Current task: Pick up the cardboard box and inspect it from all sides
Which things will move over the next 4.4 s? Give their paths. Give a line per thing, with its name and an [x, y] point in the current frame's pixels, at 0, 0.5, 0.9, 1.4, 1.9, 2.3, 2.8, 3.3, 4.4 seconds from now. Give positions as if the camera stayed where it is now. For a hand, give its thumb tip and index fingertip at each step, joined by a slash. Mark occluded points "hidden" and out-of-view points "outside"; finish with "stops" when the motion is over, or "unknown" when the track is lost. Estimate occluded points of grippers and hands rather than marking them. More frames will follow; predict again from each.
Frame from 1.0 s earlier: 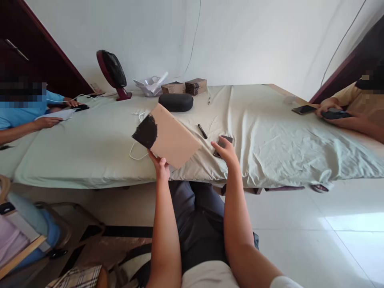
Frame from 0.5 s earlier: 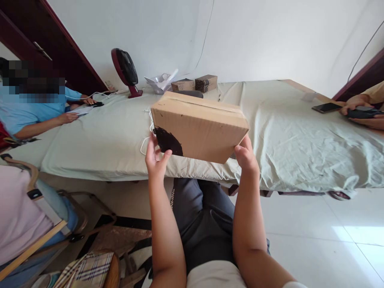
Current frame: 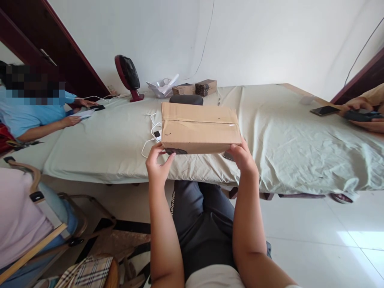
cardboard box with black patches: [201, 128] [196, 135] [196, 136] [201, 134] [189, 144] [184, 147] [179, 147] [181, 146] [183, 145]
left hand: [173, 153]/[168, 149] [178, 162]/[167, 141] [183, 161]/[168, 142] [177, 160]/[166, 140] [178, 164]/[153, 139] [177, 164]/[149, 140] [174, 163]/[144, 140] [176, 163]/[147, 139] [169, 165]/[149, 142]

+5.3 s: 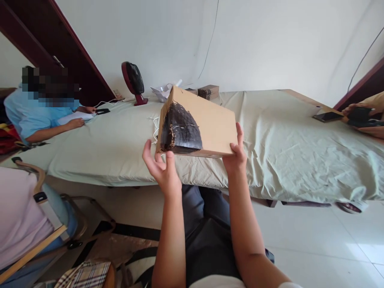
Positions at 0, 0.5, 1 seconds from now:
cardboard box with black patches: [197, 124] [201, 157] [195, 144]
right hand: [229, 144]/[235, 123] [214, 171]/[206, 146] [203, 171]/[215, 124]

